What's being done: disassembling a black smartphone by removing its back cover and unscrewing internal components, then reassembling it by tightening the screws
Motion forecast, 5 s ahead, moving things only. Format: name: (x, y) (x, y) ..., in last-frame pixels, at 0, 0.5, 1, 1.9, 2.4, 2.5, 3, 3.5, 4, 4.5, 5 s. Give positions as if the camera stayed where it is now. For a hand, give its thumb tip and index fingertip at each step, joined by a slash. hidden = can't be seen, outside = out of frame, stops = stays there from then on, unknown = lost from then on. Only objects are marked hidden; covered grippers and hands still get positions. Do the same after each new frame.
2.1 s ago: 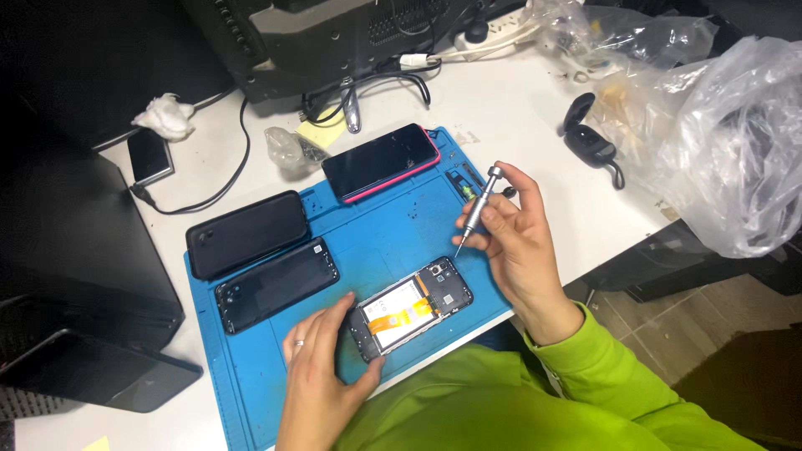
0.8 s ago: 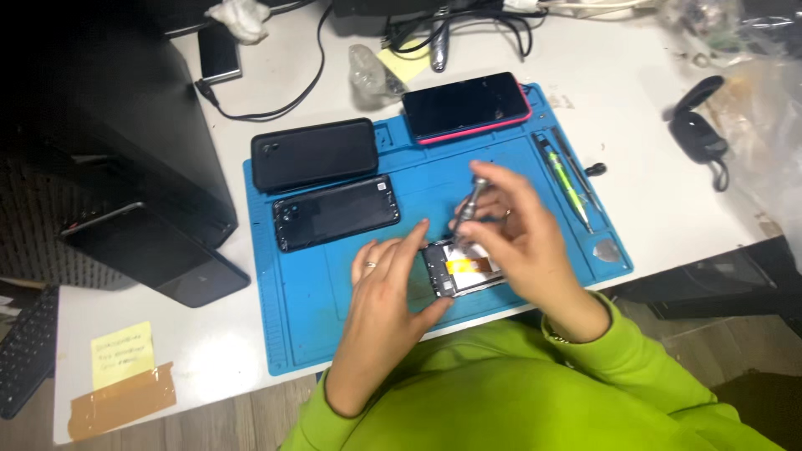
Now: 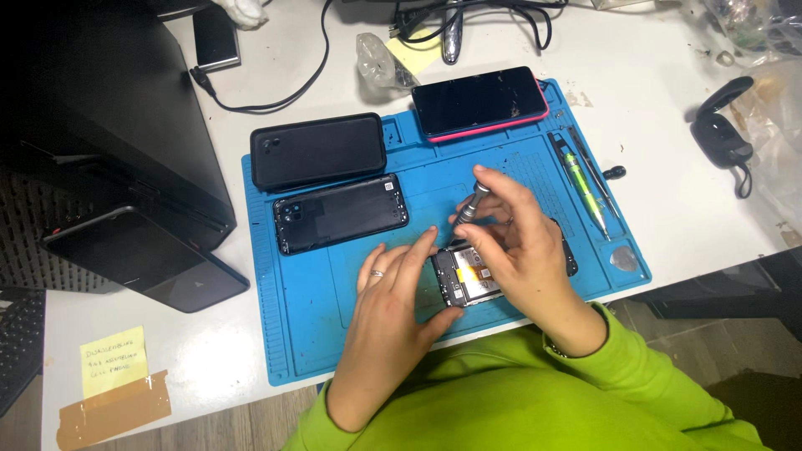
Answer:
silver precision screwdriver: (467, 213) (454, 223) (453, 220) (457, 225) (456, 221) (459, 218) (458, 224) (454, 220) (458, 225) (457, 226) (466, 222)
left hand: (460, 313)/(435, 231) (460, 315)/(434, 232) (459, 317)/(433, 254) (460, 316)/(433, 255) (460, 313)/(436, 257) (460, 313)/(436, 257) (458, 311)/(433, 253) (460, 310)/(436, 254) (459, 313)/(437, 256) (460, 312)/(440, 256) (458, 310)/(434, 254)
right hand: (460, 230)/(480, 171) (456, 237)/(455, 186) (454, 234)/(446, 182) (445, 251)/(449, 184) (450, 238)/(446, 181) (458, 235)/(455, 177) (445, 249)/(447, 184) (451, 237)/(447, 182) (456, 246)/(449, 186) (456, 238)/(445, 189) (448, 256)/(456, 185)

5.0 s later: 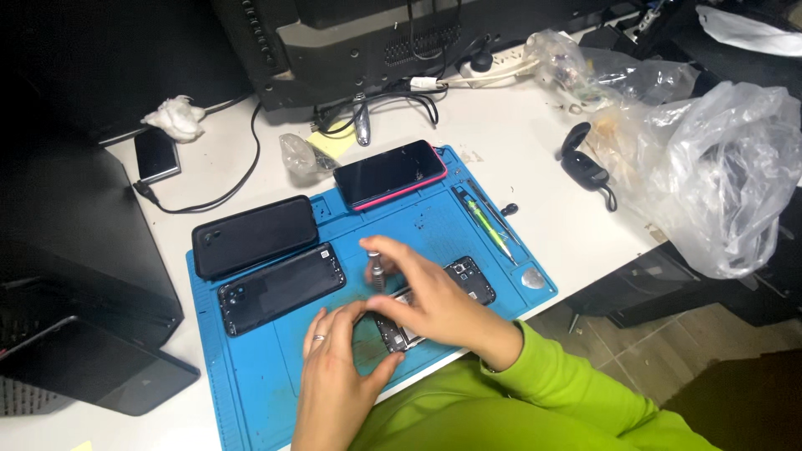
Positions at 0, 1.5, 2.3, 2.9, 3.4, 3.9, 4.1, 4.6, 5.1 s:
silver precision screwdriver: (377, 274) (376, 270) (381, 264) (375, 272) (377, 273) (379, 268) (381, 268) (379, 286) (372, 296)
left hand: (399, 355)/(367, 307) (399, 358)/(371, 319) (399, 354)/(380, 318) (400, 356)/(370, 310) stops
right hand: (367, 306)/(363, 246) (381, 281)/(366, 233) (382, 283)/(376, 229) (372, 291)/(364, 240) (383, 284)/(370, 243) (384, 281)/(375, 236) (384, 279)/(382, 231) (380, 302)/(375, 251) (381, 304)/(363, 266)

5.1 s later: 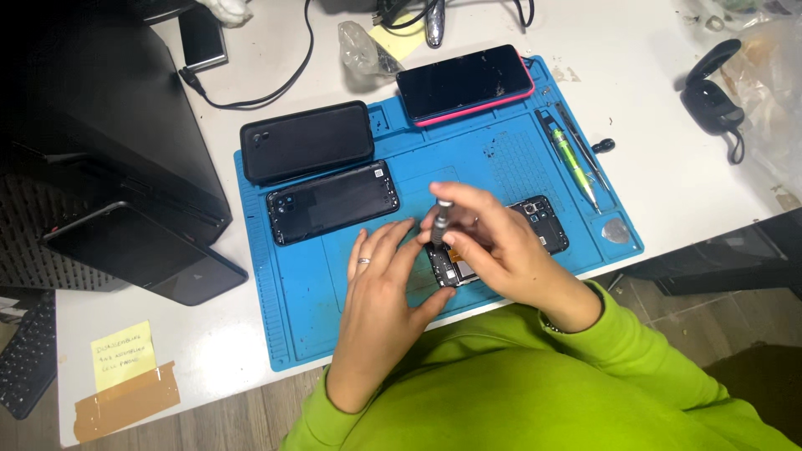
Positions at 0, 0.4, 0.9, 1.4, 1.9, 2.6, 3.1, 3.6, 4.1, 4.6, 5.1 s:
silver precision screwdriver: (440, 224) (433, 231) (436, 219) (435, 225) (435, 227) (435, 222) (437, 220) (434, 221) (438, 222) (443, 219) (467, 202)
right hand: (448, 235)/(434, 188) (436, 245)/(420, 200) (431, 241)/(425, 188) (442, 235)/(422, 193) (425, 255)/(424, 194) (438, 240)/(422, 190) (438, 238)/(423, 189) (437, 237)/(421, 189) (466, 226)/(423, 198) (465, 223)/(433, 191) (461, 223)/(476, 160)

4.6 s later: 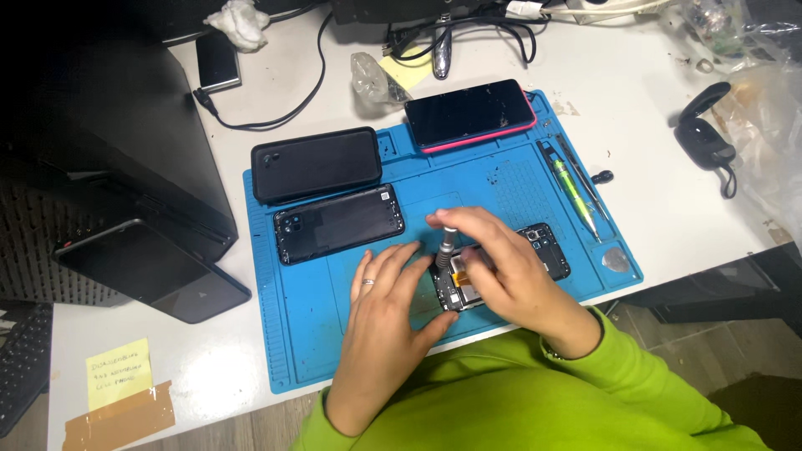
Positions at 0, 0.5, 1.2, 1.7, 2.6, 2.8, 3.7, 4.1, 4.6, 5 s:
silver precision screwdriver: (447, 244) (471, 229) (463, 211) (492, 212) (463, 240) (459, 248) (455, 242) (449, 244) stops
left hand: (454, 313)/(432, 261) (454, 315)/(432, 261) (479, 327)/(435, 243) (469, 312)/(412, 236) (455, 313)/(432, 255) (456, 313)/(432, 257) (455, 315)/(433, 258) (454, 316)/(433, 260) (454, 316)/(431, 261) (452, 315)/(438, 270)
right hand: (469, 249)/(439, 217) (465, 249)/(480, 188) (449, 227)/(481, 181) (481, 229)/(508, 173) (462, 256)/(468, 207) (465, 261)/(455, 220) (443, 266)/(448, 211) (452, 260)/(437, 215) (438, 275)/(443, 216) (449, 263)/(436, 217)

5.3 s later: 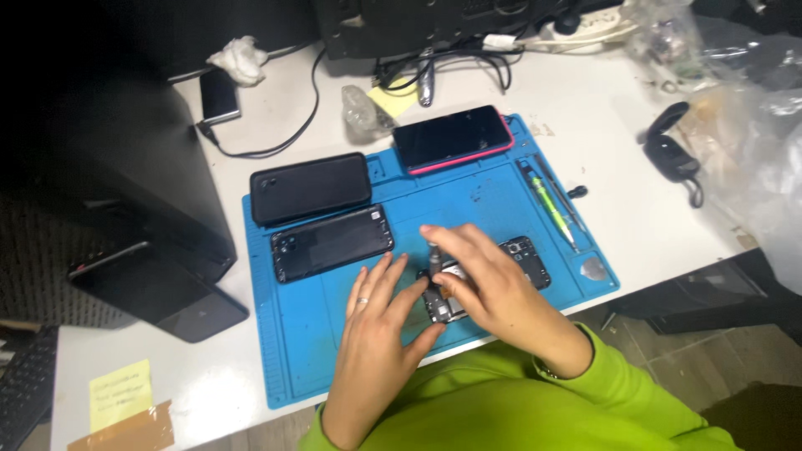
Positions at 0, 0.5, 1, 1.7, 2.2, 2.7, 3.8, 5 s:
right hand: (438, 275)/(423, 230) (434, 286)/(431, 227) (465, 266)/(438, 235) (436, 292)/(436, 232) (445, 271)/(436, 220) (443, 275)/(431, 225) (461, 266)/(434, 236) (445, 269)/(444, 219)

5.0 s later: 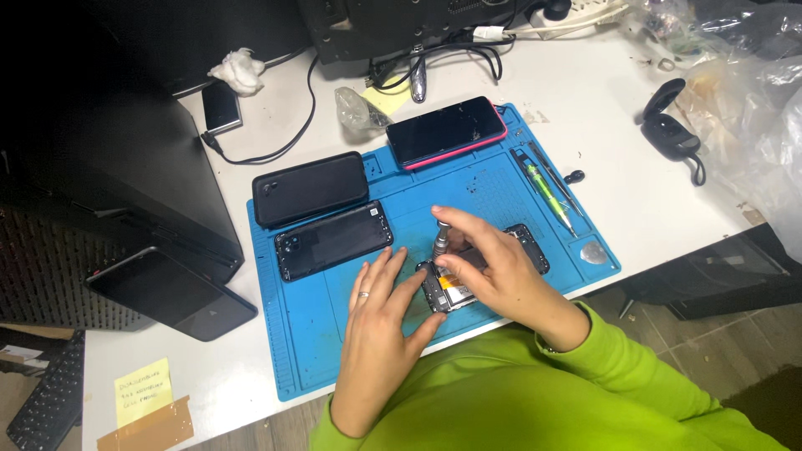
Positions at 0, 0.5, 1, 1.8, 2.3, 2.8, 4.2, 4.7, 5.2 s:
silver precision screwdriver: (441, 244) (437, 250) (436, 251) (438, 244) (465, 230) (498, 228) (510, 224) (502, 224) (499, 223)
left hand: (443, 315)/(424, 273) (442, 314)/(424, 273) (442, 316)/(423, 273) (440, 314)/(422, 272) (433, 297)/(429, 276) (430, 283)/(433, 285) (439, 273)/(441, 274) (412, 239)/(404, 240) (407, 242)/(408, 242)
right hand: (440, 261)/(436, 212) (442, 264)/(429, 221) (441, 268)/(425, 222) (442, 259)/(434, 211) (463, 248)/(478, 192) (492, 250)/(518, 194) (500, 243)/(528, 184) (493, 243)/(527, 175) (491, 244)/(522, 176)

